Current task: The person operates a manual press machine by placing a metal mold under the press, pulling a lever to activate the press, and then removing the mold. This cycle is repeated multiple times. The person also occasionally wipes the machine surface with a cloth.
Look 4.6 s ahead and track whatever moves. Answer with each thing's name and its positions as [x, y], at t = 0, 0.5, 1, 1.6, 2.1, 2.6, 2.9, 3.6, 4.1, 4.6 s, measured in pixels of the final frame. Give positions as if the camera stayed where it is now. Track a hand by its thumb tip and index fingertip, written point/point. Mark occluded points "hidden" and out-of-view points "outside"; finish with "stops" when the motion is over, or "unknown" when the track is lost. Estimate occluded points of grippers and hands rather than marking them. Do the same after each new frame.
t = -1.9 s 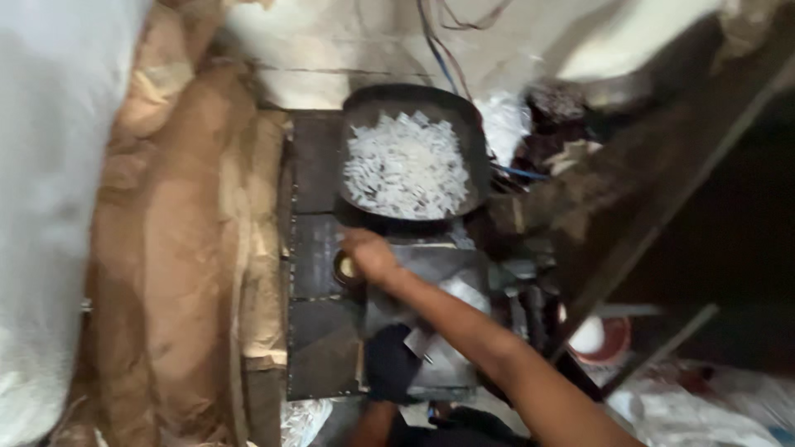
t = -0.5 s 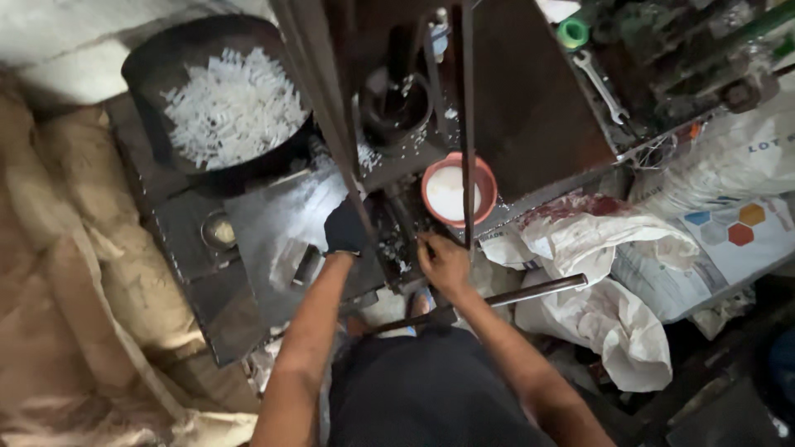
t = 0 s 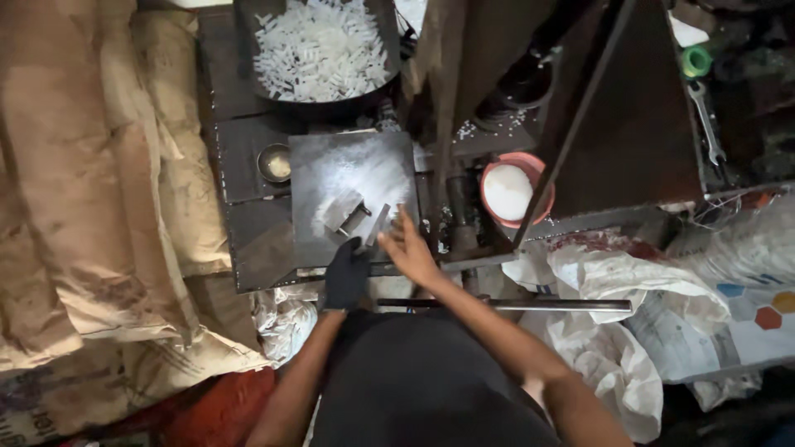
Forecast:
steel mold block with pins: [344, 214] [364, 207] [390, 180] [424, 149] [436, 140] [438, 152] stops
flat steel mold plate: [376, 225] [379, 211] [402, 181] hidden hidden hidden hidden hidden hidden hidden
steel T-bar screw handle: [478, 304] [478, 304] [478, 304] [478, 304] [478, 304] [480, 295] [461, 300] [469, 311] [456, 308] [484, 296]
left hand: [364, 253]/[353, 238] [362, 229]/[346, 194] [389, 203]/[378, 168] [425, 165]/[404, 142] [446, 153]/[439, 136] [388, 194]/[391, 194] [365, 248]/[367, 235] [378, 313]/[374, 306] [373, 322]/[375, 312] [422, 264]/[422, 243]
right hand: [382, 239]/[403, 207] [370, 215]/[387, 200] [492, 221]/[495, 216] [493, 222]/[498, 217] [492, 219]/[494, 216] [511, 269]/[516, 263] [501, 282]/[509, 270] [626, 281]/[607, 279] [591, 272]/[571, 270] [626, 247]/[616, 248]

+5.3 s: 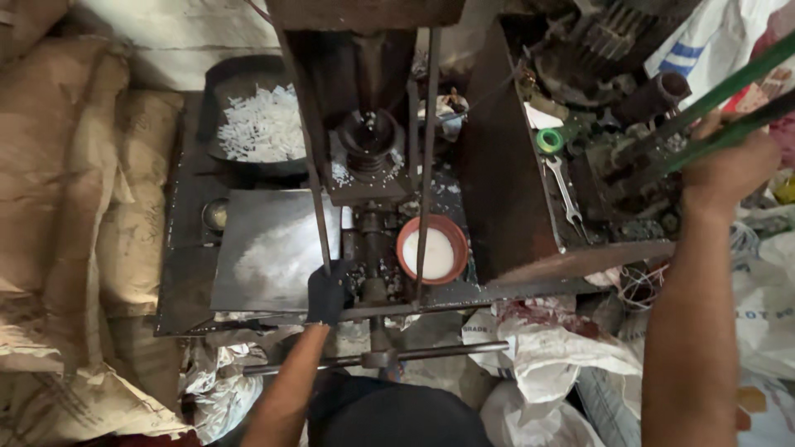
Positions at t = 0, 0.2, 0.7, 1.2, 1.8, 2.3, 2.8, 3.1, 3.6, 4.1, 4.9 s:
dark press control lever: [735, 151] [733, 156] [733, 164] [731, 165] [754, 244] [737, 247] hidden hidden hidden hidden [736, 215]
handful of white plastic granules: hidden hidden hidden hidden hidden hidden hidden hidden [438, 260] [445, 256] [446, 159]
right hand: [714, 131]/[711, 128] [714, 129]/[713, 128] [718, 131]/[713, 131] [718, 128]/[709, 136] [761, 228]/[751, 229] [752, 229]/[746, 237] [726, 229]/[722, 231] [439, 253]/[440, 247] [425, 267]/[427, 262] [448, 240]/[448, 246] [460, 128]/[452, 149]

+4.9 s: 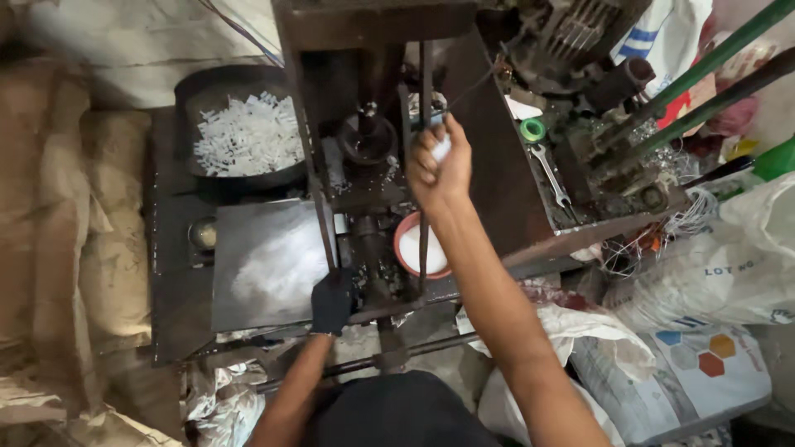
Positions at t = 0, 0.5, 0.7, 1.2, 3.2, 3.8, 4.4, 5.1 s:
dark press control lever: [720, 171] [720, 171] [720, 171] [720, 171] [692, 172] hidden hidden hidden
handful of white plastic granules: [440, 149] [402, 90] [392, 96] hidden hidden hidden hidden hidden
left hand: [349, 273]/[356, 278] [351, 269]/[352, 271] [352, 267]/[353, 268] [351, 269]/[352, 268] [340, 266]/[337, 268] [311, 384]/[301, 384] [320, 376]/[309, 378] [237, 372]/[231, 371]
right hand: [450, 116]/[445, 138] [423, 73]/[407, 87] [415, 73]/[399, 82] [483, 110]/[470, 137] [684, 189]/[675, 184] [515, 299]/[509, 315] [532, 306]/[517, 324] [273, 367]/[279, 352]

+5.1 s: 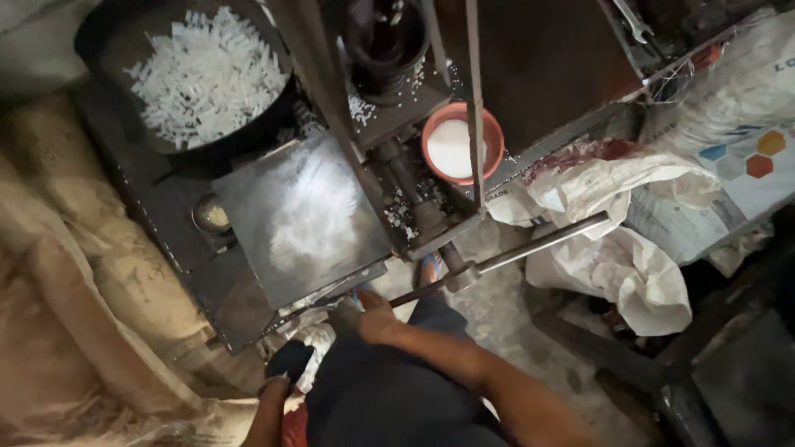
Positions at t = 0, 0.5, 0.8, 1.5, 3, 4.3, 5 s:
steel mold block with pins: hidden hidden hidden [329, 174] [294, 250] stops
left hand: [319, 344]/[310, 344] [362, 261]/[359, 251] [371, 168]/[348, 157] [347, 189]/[311, 177] [315, 258]/[275, 256] [313, 252]/[274, 251] [302, 315]/[297, 307]
right hand: [352, 330]/[350, 314] [412, 184]/[412, 187] [410, 136]/[404, 139] [401, 148]/[399, 148] [427, 151]/[416, 158] [464, 134]/[462, 136] [324, 293]/[329, 245]

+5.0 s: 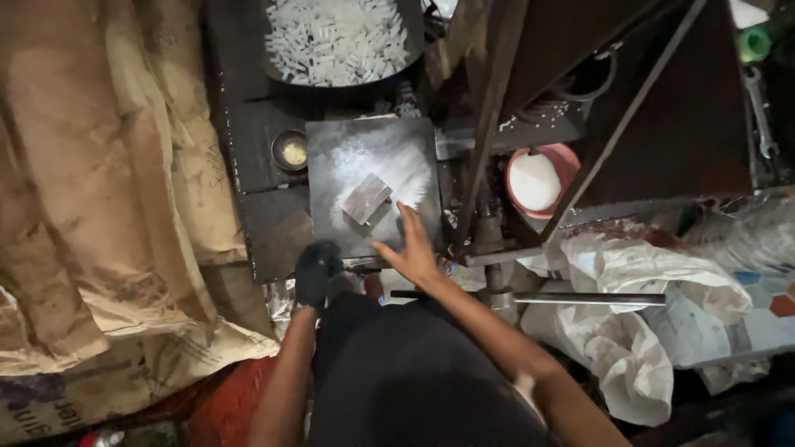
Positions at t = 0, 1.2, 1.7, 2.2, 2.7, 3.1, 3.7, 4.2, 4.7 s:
steel mold block with pins: [365, 199] [365, 199] [362, 199] [359, 199] [384, 197] [375, 196] [362, 194] [362, 192] [359, 186]
left hand: [336, 255]/[333, 246] [432, 161]/[428, 146] [419, 144]/[416, 142] [377, 227]/[355, 173] [394, 201]/[393, 170] [412, 222]/[413, 178] [358, 168]/[354, 160] [355, 172]/[358, 175] [350, 172]/[350, 172]
right hand: [377, 243]/[401, 201] [506, 205]/[509, 202] [504, 206]/[506, 207] [513, 204]/[523, 194] [510, 205]/[513, 208] [507, 206]/[509, 208] [413, 231]/[410, 230] [382, 207]/[377, 215] [399, 221]/[392, 227]

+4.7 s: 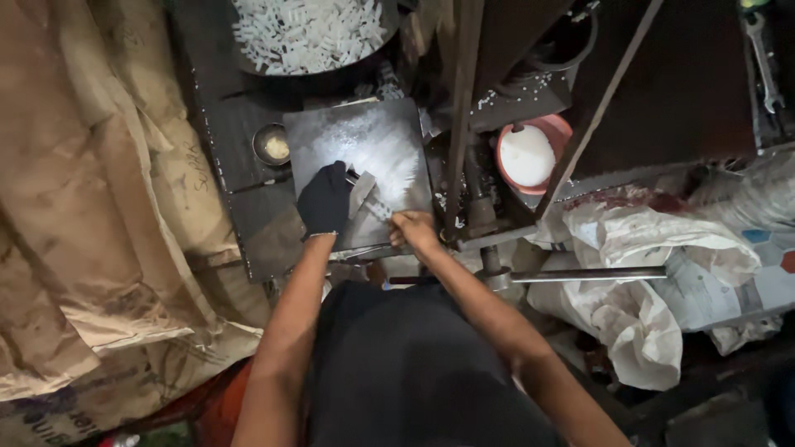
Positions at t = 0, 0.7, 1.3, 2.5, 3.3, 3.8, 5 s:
steel mold block with pins: [350, 184] [342, 205] [352, 197] [352, 197] [366, 182] [420, 120] hidden
flat steel mold plate: [361, 194] [329, 197] hidden [389, 205] [379, 186] hidden hidden
left hand: [340, 171]/[340, 171] [366, 226]/[320, 197] [367, 228]/[361, 228] [366, 236]/[354, 220] [374, 205]/[350, 175] [423, 146]/[405, 110] [425, 148]/[429, 152]
right hand: [394, 215]/[389, 222] [356, 193]/[329, 173] [399, 230]/[398, 222] [391, 219]/[413, 183] [466, 210]/[466, 202] [505, 191]/[507, 187] [510, 200]/[513, 196]

